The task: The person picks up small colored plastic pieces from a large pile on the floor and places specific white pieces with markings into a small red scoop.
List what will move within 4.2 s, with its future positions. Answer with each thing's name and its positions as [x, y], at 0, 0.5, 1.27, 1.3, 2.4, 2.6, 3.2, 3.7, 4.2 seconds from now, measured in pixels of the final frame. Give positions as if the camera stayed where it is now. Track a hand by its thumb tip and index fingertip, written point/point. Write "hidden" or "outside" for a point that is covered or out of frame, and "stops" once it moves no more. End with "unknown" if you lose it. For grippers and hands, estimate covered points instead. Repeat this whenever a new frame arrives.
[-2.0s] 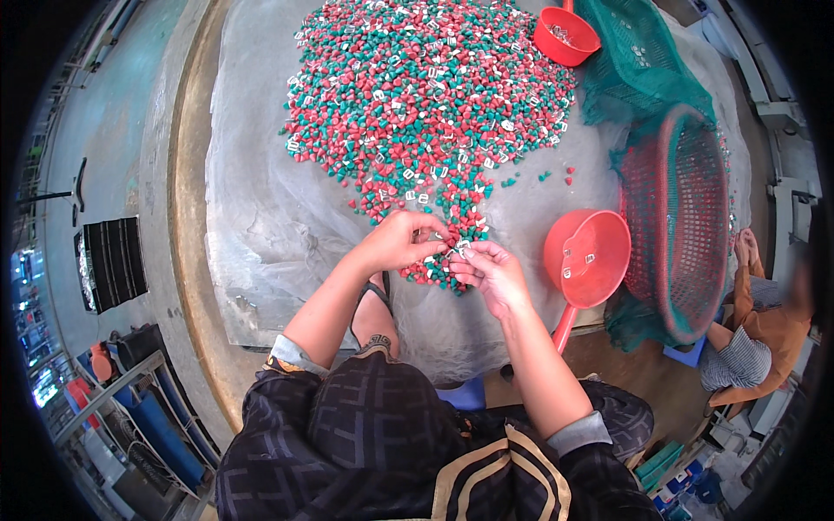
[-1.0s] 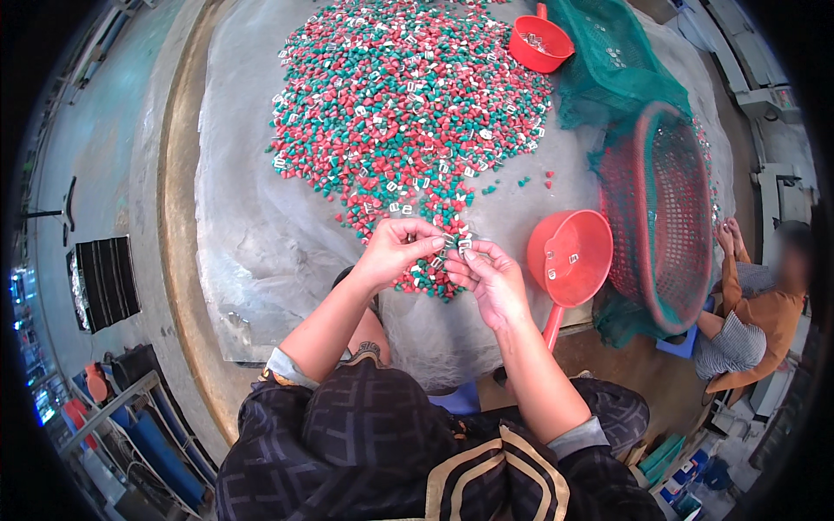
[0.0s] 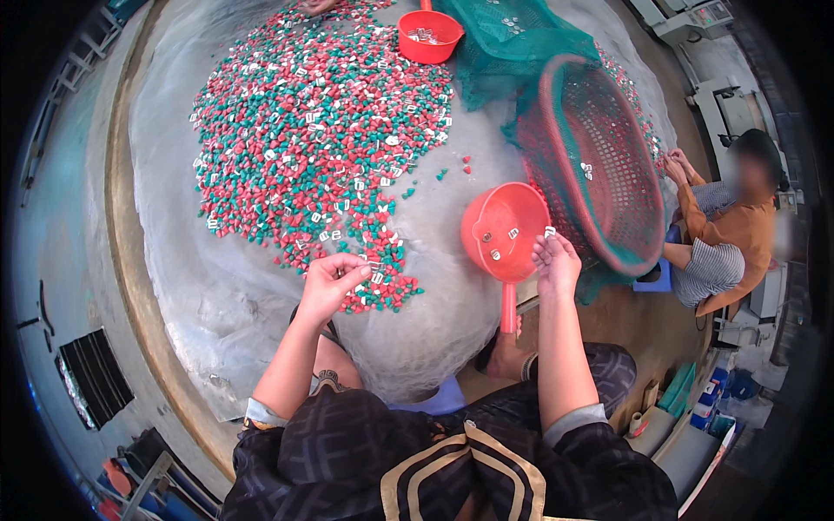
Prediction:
red plastic scoop: [506, 232] [506, 232] [513, 239] [512, 237] [635, 173] [655, 165] [463, 229] [476, 216] [476, 216]
small silvery white buckle: [373, 266] [368, 267] [359, 271] [358, 271] [364, 253] [362, 251] [431, 233] [489, 219] [489, 219]
left hand: [368, 269]/[368, 267] [369, 272]/[370, 270] [360, 251]/[367, 249] [358, 249]/[365, 248] [353, 254]/[357, 253] [353, 254]/[356, 254] [421, 251]/[432, 236] [379, 281]/[373, 272] [354, 265]/[352, 255]
right hand: [550, 235]/[550, 233] [528, 244]/[525, 241] [508, 266]/[513, 273] [506, 269]/[505, 277] [619, 237]/[641, 193] [633, 228]/[678, 208] [478, 291]/[483, 265] [484, 260]/[517, 238] [387, 270]/[388, 263]

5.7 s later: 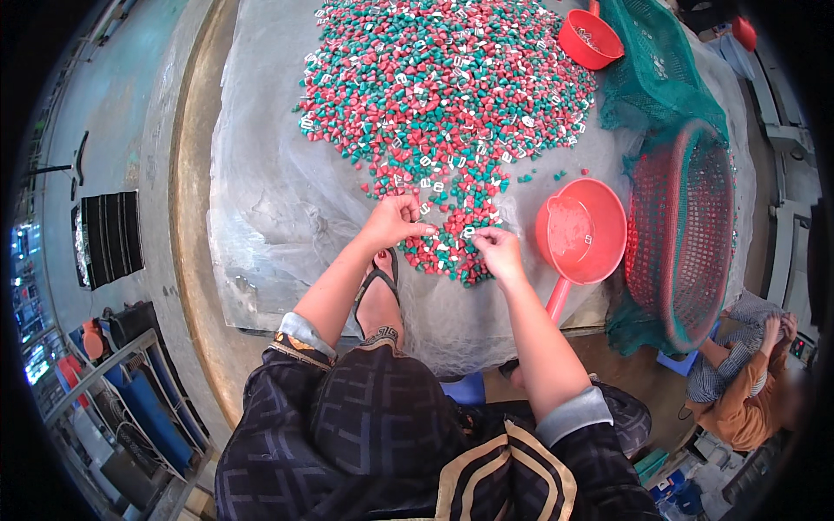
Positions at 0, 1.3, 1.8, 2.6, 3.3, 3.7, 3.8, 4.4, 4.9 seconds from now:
small bunch of white buckles: [469, 233] hidden [467, 239] [467, 240] [472, 234] [473, 229] [472, 231] [474, 230] [545, 241]
left hand: [430, 232]/[412, 222] [415, 203]/[413, 197] [441, 204]/[442, 194] [437, 207]/[435, 199] [443, 189]/[441, 182] [458, 198]/[458, 187] [453, 180]/[451, 168] [466, 203]/[465, 199] [460, 213]/[459, 219]
right hand: [475, 238]/[474, 238] [461, 241]/[463, 239] [476, 219]/[472, 220] [487, 210]/[462, 215] [499, 208]/[468, 211] [501, 210]/[472, 211] [499, 208]/[471, 210] [503, 209]/[477, 211] [564, 218]/[553, 230]

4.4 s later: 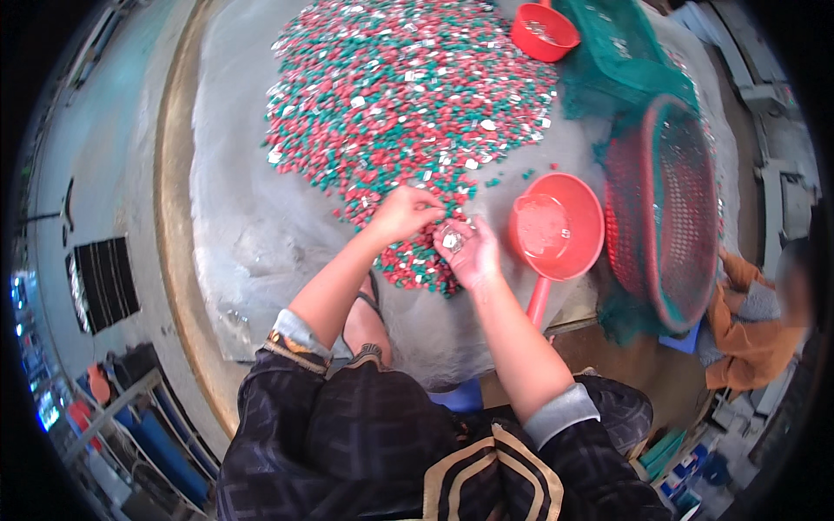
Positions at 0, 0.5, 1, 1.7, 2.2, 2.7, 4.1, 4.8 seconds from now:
small bunch of white buckles: [452, 240] [524, 242] [543, 229] stops
left hand: [438, 215]/[437, 211] [431, 226]/[433, 232] [460, 237]/[475, 231] [361, 208]/[357, 202] [365, 204]/[364, 194] [503, 253]/[507, 242] [424, 240]/[425, 229] [455, 270]/[472, 259]
right hand: [476, 216]/[451, 221] [537, 217]/[527, 231] [476, 223]/[457, 228] [467, 239]/[451, 247] [468, 244]/[462, 256] [459, 263]/[453, 271] [506, 321]/[504, 320] [498, 327]/[482, 323]

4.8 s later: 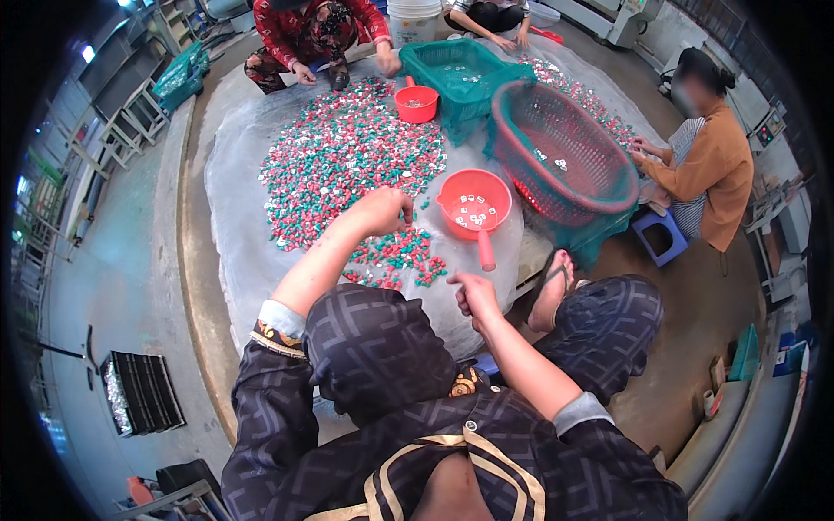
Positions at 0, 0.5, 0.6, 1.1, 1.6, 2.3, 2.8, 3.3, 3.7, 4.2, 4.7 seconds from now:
handful of white buckles: hidden hidden hidden hidden hidden [450, 195] [451, 243] [452, 246] [448, 248] [440, 247] [428, 245]
left hand: [401, 227]/[409, 218] [394, 253]/[400, 245] [393, 243]/[400, 237] [439, 183]/[452, 172] [383, 221]/[388, 211] [366, 262]/[368, 254] [312, 238]/[305, 239] [402, 245]/[392, 229] [367, 241]/[365, 240] [390, 250]/[385, 248] [398, 232]/[389, 235]
right hand: [462, 272]/[454, 280] [491, 228]/[450, 227] [492, 223]/[461, 224] [492, 206]/[495, 207] [492, 205]/[494, 209] [449, 190]/[445, 185] [437, 229]/[438, 231] [438, 230]/[440, 233] [436, 234]/[436, 236] [427, 231]/[423, 240] [425, 223]/[418, 238]

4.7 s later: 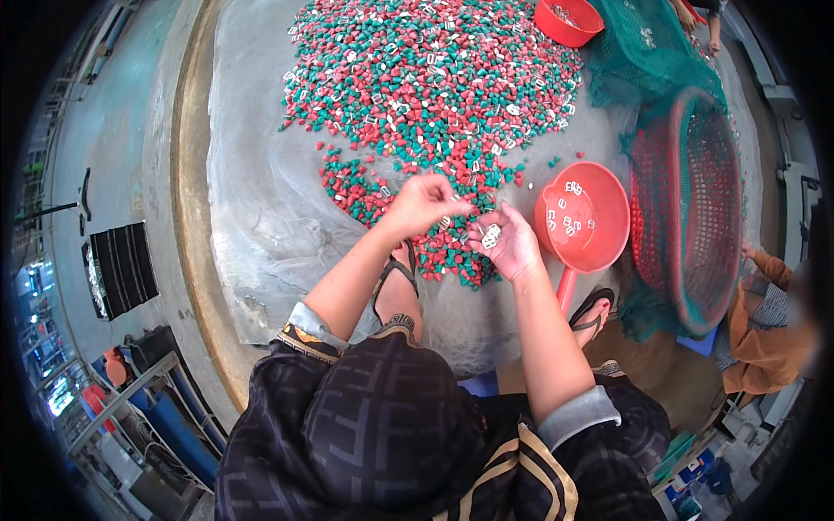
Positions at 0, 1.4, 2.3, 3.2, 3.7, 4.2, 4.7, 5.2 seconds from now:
left hand: [461, 205]/[445, 203] [437, 192]/[433, 186] [433, 185]/[432, 185] [415, 200]/[419, 195] [416, 207]/[411, 199] [455, 230]/[454, 223] [454, 222]/[452, 223] [477, 216]/[478, 217]
right hand: [503, 202]/[483, 217] [494, 209]/[465, 229] [470, 219]/[468, 231] [491, 217]/[488, 232] [491, 218]/[487, 231] [496, 219]/[488, 231] [496, 218]/[486, 231] [518, 210]/[491, 222]

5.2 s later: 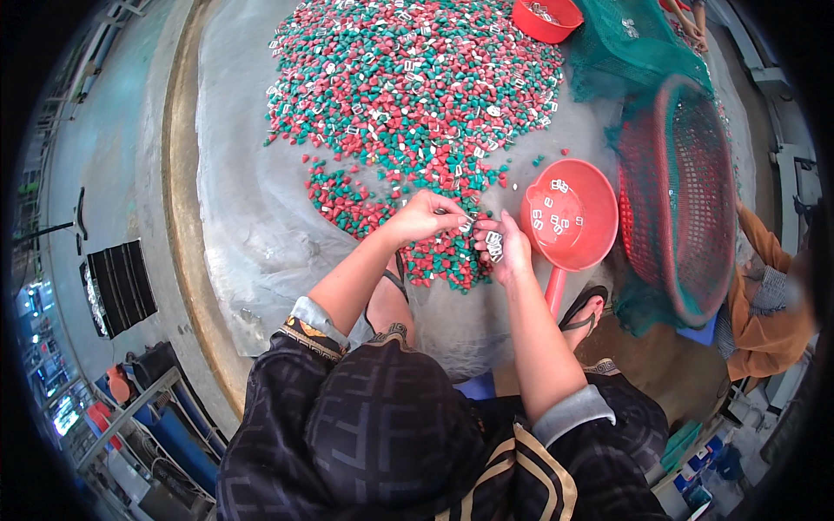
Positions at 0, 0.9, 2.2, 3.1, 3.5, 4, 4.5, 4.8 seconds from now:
left hand: [464, 220]/[465, 221] [459, 202]/[466, 206] [426, 225]/[429, 210] [424, 205]/[422, 207] [451, 191]/[450, 182] [453, 194]/[452, 197] [481, 210]/[478, 209] [494, 180]/[495, 172]
right hand: [506, 212]/[479, 225] [508, 209]/[474, 224] [500, 217]/[497, 231] [490, 213]/[475, 227] [484, 221]/[479, 237] [490, 215]/[474, 227] stops

